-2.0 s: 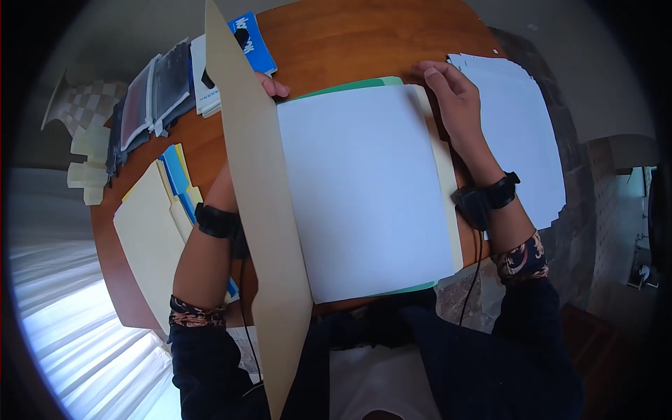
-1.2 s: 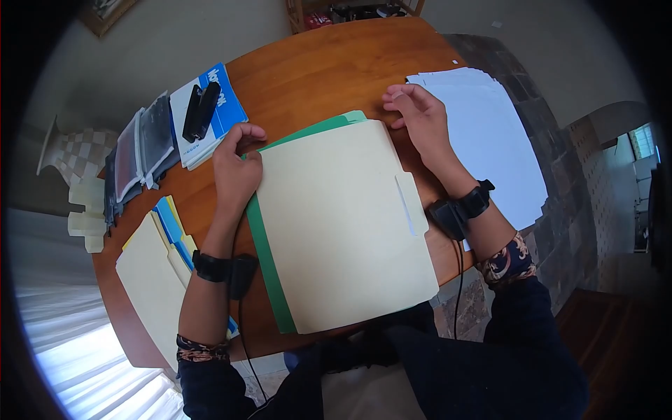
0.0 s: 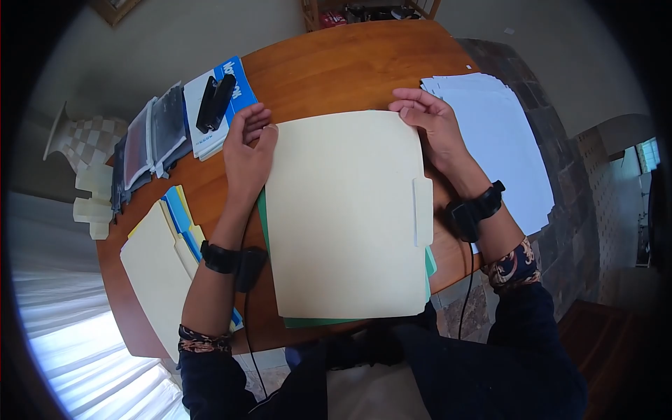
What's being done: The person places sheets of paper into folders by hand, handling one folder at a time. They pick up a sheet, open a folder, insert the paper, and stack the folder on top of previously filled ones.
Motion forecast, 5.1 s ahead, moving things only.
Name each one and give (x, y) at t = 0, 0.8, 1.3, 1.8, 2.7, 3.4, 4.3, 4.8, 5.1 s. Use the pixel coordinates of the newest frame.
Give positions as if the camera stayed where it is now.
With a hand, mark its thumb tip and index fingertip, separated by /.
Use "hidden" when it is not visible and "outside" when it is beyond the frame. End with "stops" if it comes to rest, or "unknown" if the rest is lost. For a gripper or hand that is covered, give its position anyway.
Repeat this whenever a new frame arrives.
manila folder: (346, 215) (335, 178) (171, 261) (176, 274) (160, 270) stops
white paper sheet: (499, 147) (499, 147) (499, 147) (499, 147) (499, 147) (501, 172) (501, 180) (503, 185) (503, 190)
left hand: (269, 126)/(263, 107) (256, 109)/(233, 90) (107, 223)/(105, 212) (128, 258)/(121, 253) (337, 179)/(315, 125) (330, 175)/(314, 134) (309, 162)/(306, 126) (308, 159)/(307, 132) (308, 159)/(307, 132)
right hand: (401, 114)/(392, 96) (417, 96)/(404, 92) (408, 99)/(397, 97) (406, 100)/(396, 98) (407, 104)/(398, 102) (452, 118)/(452, 94) (479, 120)/(478, 103) (479, 122)/(480, 104) (479, 122)/(484, 111)

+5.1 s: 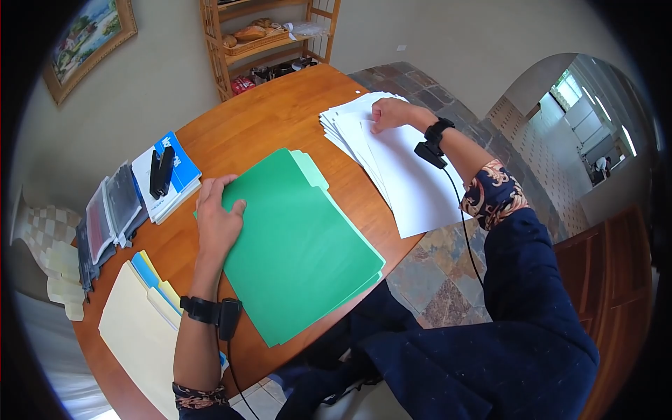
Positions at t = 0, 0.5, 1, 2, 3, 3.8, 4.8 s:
green folder: (294, 246) (294, 246) (292, 245) (234, 282) (238, 276) stops
white paper sheet: (416, 176) (406, 183) (398, 151) (310, 244) (289, 230) (294, 228) (300, 229)
left hand: (241, 203)/(235, 180) (238, 202)/(231, 178) (232, 201)/(229, 181) (184, 211)/(189, 199) (191, 206)/(192, 195) (207, 192)/(216, 197) (207, 191)/(215, 190)
right hand: (375, 132)/(378, 122) (375, 131)/(383, 123) (373, 74)/(373, 74) (238, 177)/(241, 178) (263, 251)/(238, 223) (266, 251)/(241, 224) (269, 254)/(244, 227)

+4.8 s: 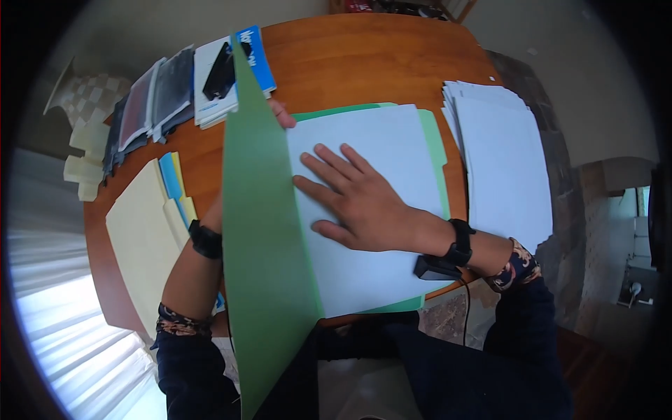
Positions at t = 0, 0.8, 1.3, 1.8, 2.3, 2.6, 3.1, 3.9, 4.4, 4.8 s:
green folder: (278, 231) (282, 227) (282, 230) (286, 229) (322, 228) (310, 243) (341, 216) (355, 220) (352, 199) (328, 179)
white paper sheet: (370, 215) (368, 210) (364, 216) (363, 216) (384, 198) (372, 217) (372, 217) (353, 275) (340, 311) (323, 303)
left hand: (274, 119)/(286, 119) (275, 116)/(285, 114) (277, 113)/(281, 125) (274, 113)/(280, 123) (288, 110)/(284, 119) (274, 121)/(290, 115) (269, 124)/(281, 117) (269, 124)/(281, 110) (277, 100)/(266, 78) (271, 99)/(265, 66)
right hand: (320, 224)/(304, 180) (319, 227)/(304, 181) (320, 229)/(305, 182) (319, 227)/(304, 182) (319, 225)/(304, 180) (352, 151)/(349, 121) (414, 95)/(421, 106) (429, 99)/(383, 110) (416, 113)/(380, 92) (423, 99)/(387, 86)

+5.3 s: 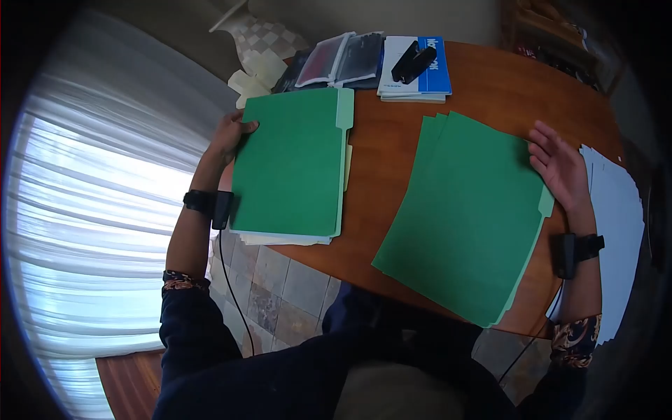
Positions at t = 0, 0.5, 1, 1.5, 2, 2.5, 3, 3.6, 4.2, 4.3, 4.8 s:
white paper sheet: (617, 236) (617, 236) (617, 236) (617, 236) (617, 236) (604, 272) (603, 273) (599, 270) (597, 270) (598, 269) (611, 274)
left hand: (257, 121)/(258, 110) (267, 142)/(258, 121) (496, 179)/(506, 125) (485, 183)/(492, 124) (482, 179)/(487, 125) (481, 177)/(492, 121) (482, 175)/(492, 115) (482, 174)/(492, 115) (477, 143)/(482, 119) (477, 136)/(479, 119) (442, 91)/(454, 91)
right hand: (559, 138)/(536, 123) (557, 137)/(533, 126) (563, 133)/(549, 122) (563, 136)/(556, 132) (570, 141)/(565, 132) (605, 200)/(611, 175) (604, 198)/(617, 178) (604, 201)/(615, 186) (605, 199)/(613, 187) (606, 200)/(614, 189) (646, 179)/(645, 175)

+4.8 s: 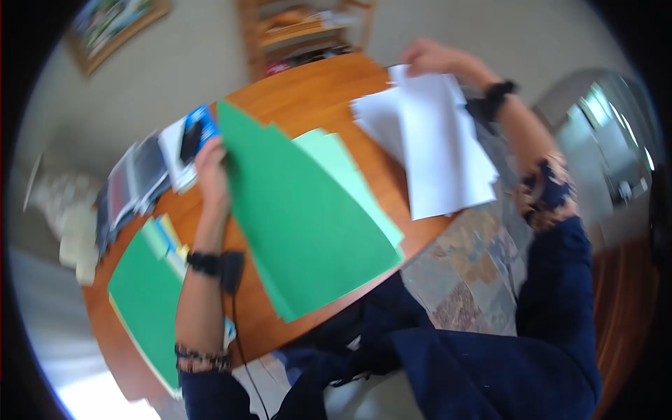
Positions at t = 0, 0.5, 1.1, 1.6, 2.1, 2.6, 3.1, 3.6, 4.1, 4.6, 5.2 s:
green folder: (299, 220) (245, 246) (240, 256) (241, 250) (240, 242) (236, 246) (235, 243) (236, 242) (233, 243) (226, 242) (227, 244)
white paper sheet: (433, 147) (352, 222) (302, 230) (284, 218) (295, 207) (292, 201) (297, 193) (298, 194) (310, 189) (306, 185) (291, 186)
left hand: (221, 150)/(230, 143) (187, 156)/(196, 161) (199, 157)/(207, 166) (207, 159)/(215, 168) (217, 154)/(223, 164) (221, 156)/(226, 167) (220, 153)/(225, 163) (220, 153)/(227, 159) (218, 159)/(223, 160) (212, 158)/(218, 160) (206, 167)/(208, 164)
right hand: (412, 74)/(410, 72) (313, 137)/(319, 139) (261, 159)/(266, 154) (264, 189)/(255, 170) (269, 207)/(255, 181) (266, 206)/(253, 177) (269, 212)/(254, 177) (268, 214)/(255, 179) (269, 216)/(257, 181) (268, 211)/(257, 174) (271, 206)/(259, 166)

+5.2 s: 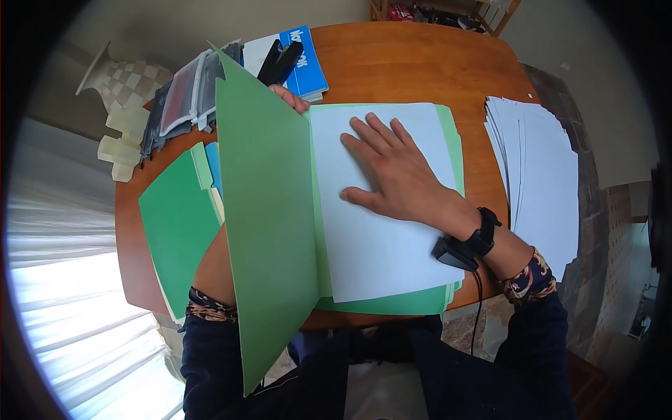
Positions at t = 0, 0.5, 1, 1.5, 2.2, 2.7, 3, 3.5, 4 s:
green folder: (284, 210) (284, 213) (293, 208) (292, 208) (394, 198) (396, 196) (395, 180) (328, 112) (368, 56)
left hand: (285, 114)/(289, 107) (291, 111)/(295, 105) (296, 98)/(302, 103) (300, 97)/(309, 99) (322, 102)/(329, 97) (330, 98)/(320, 78) (300, 74)/(289, 55) (193, 53)/(170, 41) (284, 69)/(265, 21)

